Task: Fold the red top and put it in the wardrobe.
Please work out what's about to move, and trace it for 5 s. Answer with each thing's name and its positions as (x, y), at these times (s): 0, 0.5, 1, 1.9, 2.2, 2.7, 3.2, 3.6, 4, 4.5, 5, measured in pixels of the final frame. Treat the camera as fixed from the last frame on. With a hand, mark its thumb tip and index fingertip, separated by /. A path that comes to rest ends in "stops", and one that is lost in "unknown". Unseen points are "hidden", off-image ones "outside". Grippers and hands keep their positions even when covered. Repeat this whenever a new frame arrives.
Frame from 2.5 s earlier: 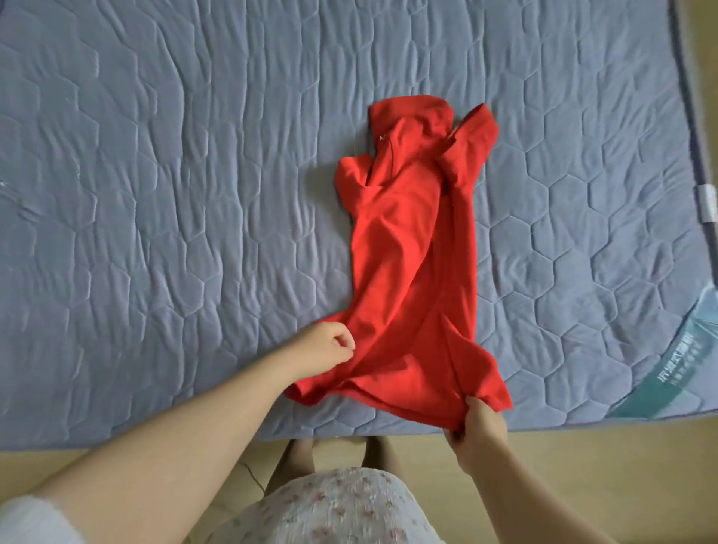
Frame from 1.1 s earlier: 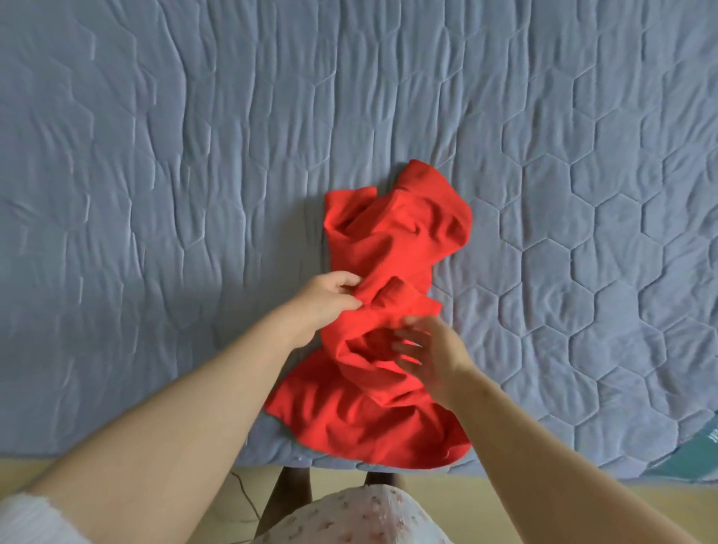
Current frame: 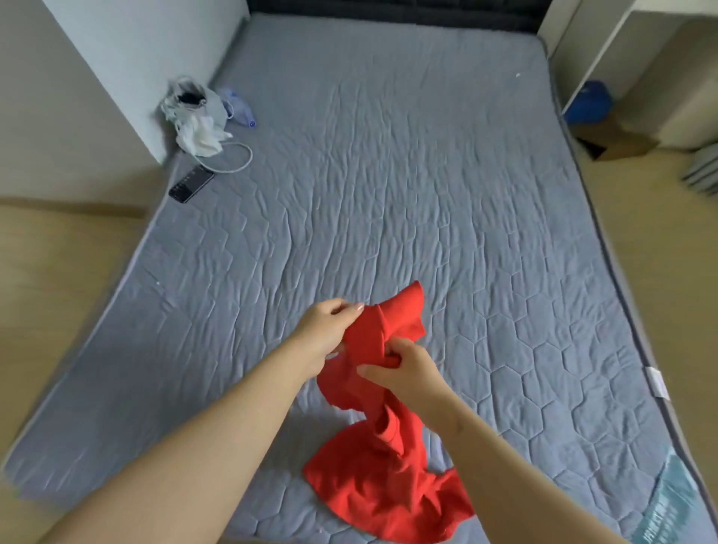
red polo shirt: (387, 421) (343, 279) (289, 183) (293, 177) (294, 163) (269, 189) (286, 285) (341, 340) (385, 338) (370, 329) (371, 329)
left hand: (364, 304)/(366, 320) (328, 63)/(333, 71) outside outside unknown
right hand: (355, 371)/(368, 366) (350, 216)/(406, 130) outside outside unknown

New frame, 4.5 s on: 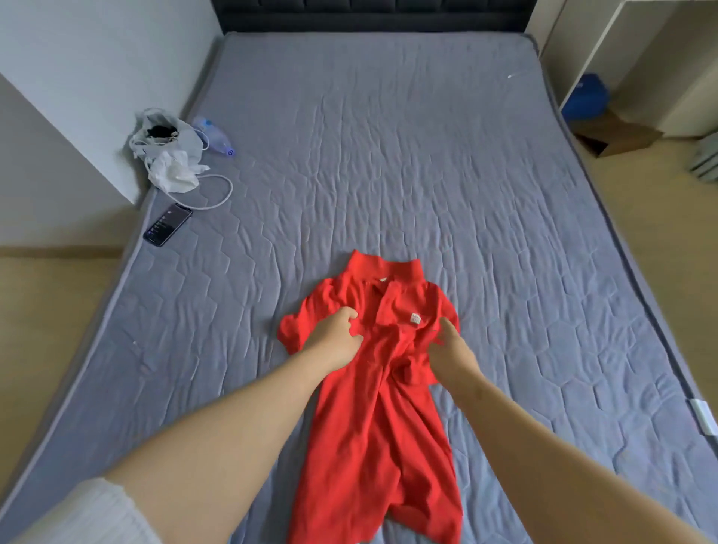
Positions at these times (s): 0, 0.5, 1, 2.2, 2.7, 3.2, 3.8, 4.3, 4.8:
red polo shirt: (376, 398) (377, 385) (378, 393) (388, 414) (374, 413) (378, 399) (379, 393) (373, 387) (373, 395)
left hand: (360, 334)/(354, 313) (363, 484)/(361, 466) (351, 524)/(363, 499) (335, 534)/(330, 520) (311, 515)/(301, 498) (287, 478)/(273, 473) (305, 336)/(313, 342) (267, 339)/(265, 338) (314, 352)/(318, 331)
right hand: (431, 345)/(431, 318) (436, 490)/(452, 476) (451, 517)/(457, 526) (351, 543)/outside outside (359, 505)/(364, 501) (339, 417)/(352, 413) (338, 415)/(351, 416) (338, 412)/(345, 414)

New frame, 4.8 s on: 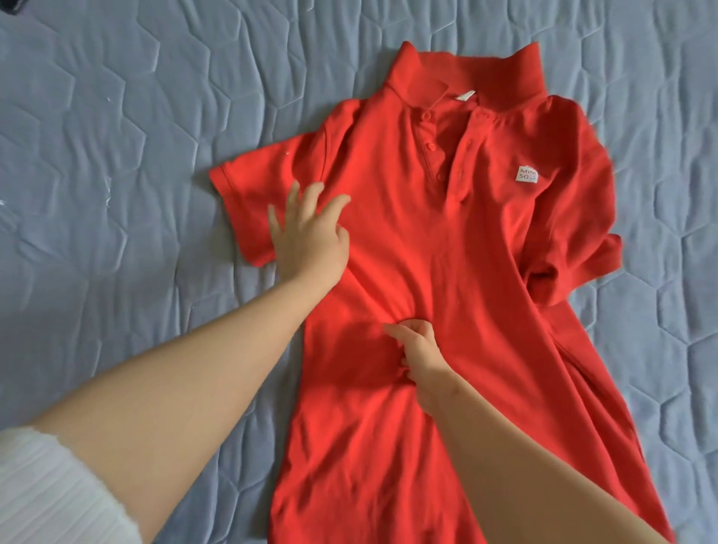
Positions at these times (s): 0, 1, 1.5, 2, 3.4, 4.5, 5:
red polo shirt: (438, 297) (471, 313) (455, 318) (472, 308) (495, 307) (438, 304) (436, 306)
left hand: (336, 222)/(343, 183) (481, 300)/(479, 249) (479, 301)/(479, 247) (490, 289)/(496, 233) (572, 115)/(552, 119) (275, 208)/(262, 210) (378, 230)/(350, 195)
right hand: (379, 324)/(391, 328) (650, 194)/(647, 198) (624, 276)/(573, 288) (684, 231)/(691, 211) (648, 273)/(644, 252) (401, 293)/(411, 254) (406, 291)/(411, 256)

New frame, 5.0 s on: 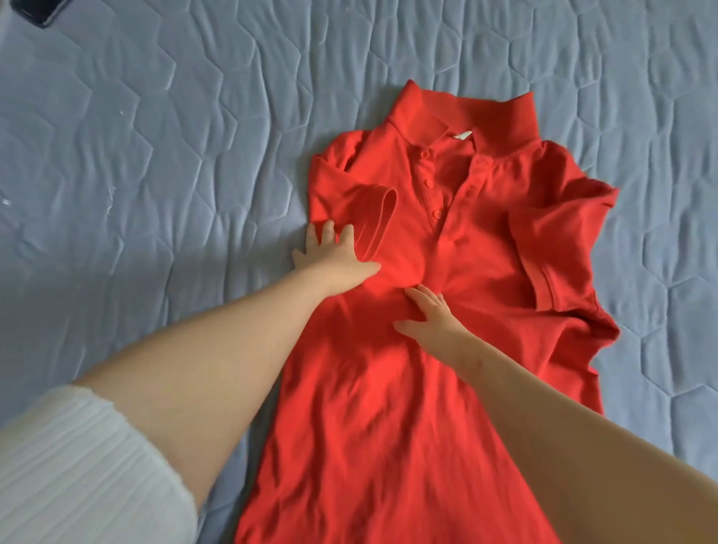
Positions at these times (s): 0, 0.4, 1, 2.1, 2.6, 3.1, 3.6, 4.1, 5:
red polo shirt: (421, 337) (443, 352) (442, 354) (428, 454) (455, 465) (458, 471) (451, 465) (384, 462) (334, 452)
left hand: (369, 257)/(346, 220) (323, 386)/(303, 380) (309, 516)/(293, 507) outside/(355, 533) (579, 447)/(594, 415) (610, 412)/(568, 384) (595, 389)/(562, 354) (369, 322)/(389, 292) (289, 479)/(288, 458)
right hand: (392, 320)/(401, 284) (517, 452)/(527, 426) outside outside outside outside outside outside outside

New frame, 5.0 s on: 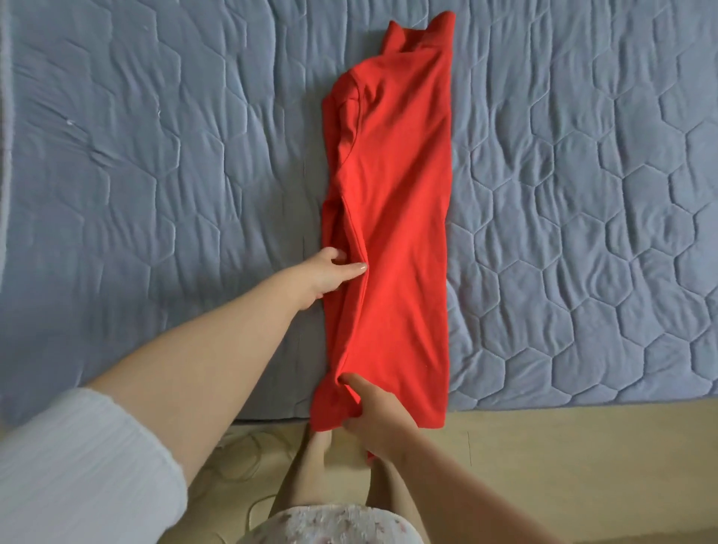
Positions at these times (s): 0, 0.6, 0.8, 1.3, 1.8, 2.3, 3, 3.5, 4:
red polo shirt: (390, 236) (387, 239) (388, 243) (388, 263) (390, 297) (386, 431) (426, 231) (402, 215) (402, 213)
left hand: (363, 262)/(355, 260) (343, 307)/(332, 307) (342, 344)/(327, 341) (345, 381)/(339, 370) (315, 427)/(310, 438) outside/(265, 516) (329, 103)/(335, 109) (348, 263)/(335, 264) (387, 250)/(380, 211)
right hand: (343, 408)/(332, 370) (390, 365)/(398, 367) (423, 364)/(449, 348) (453, 373)/(450, 381) (423, 431)/(428, 433) outside (530, 151)/(513, 164) (430, 262)/(446, 260) (438, 240)/(467, 227)

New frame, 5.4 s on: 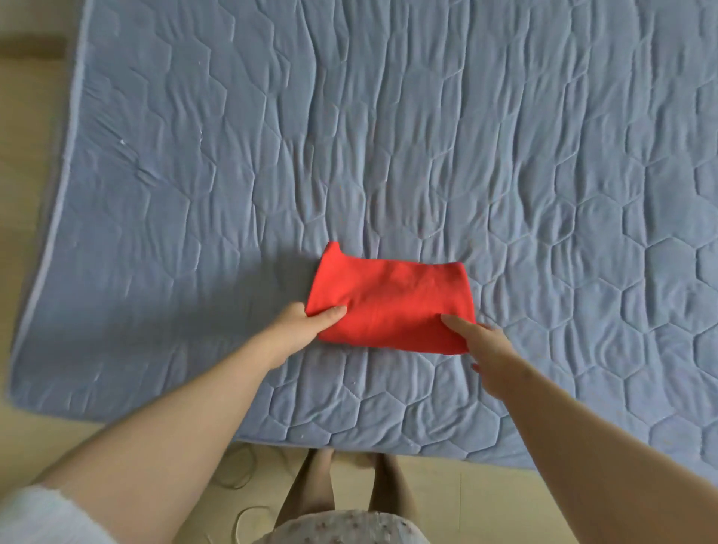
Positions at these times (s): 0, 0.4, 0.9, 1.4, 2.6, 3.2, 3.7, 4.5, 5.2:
red polo shirt: (393, 303) (389, 318) (380, 316) (380, 316) hidden hidden hidden hidden hidden
left hand: (347, 306)/(342, 307) (326, 306)/(330, 307) (382, 332)/(385, 293) (378, 325)/(379, 283) unknown
right hand: (440, 316)/(446, 322) (438, 323)/(443, 335) (402, 330)/(410, 307) (389, 319)/(402, 286) unknown

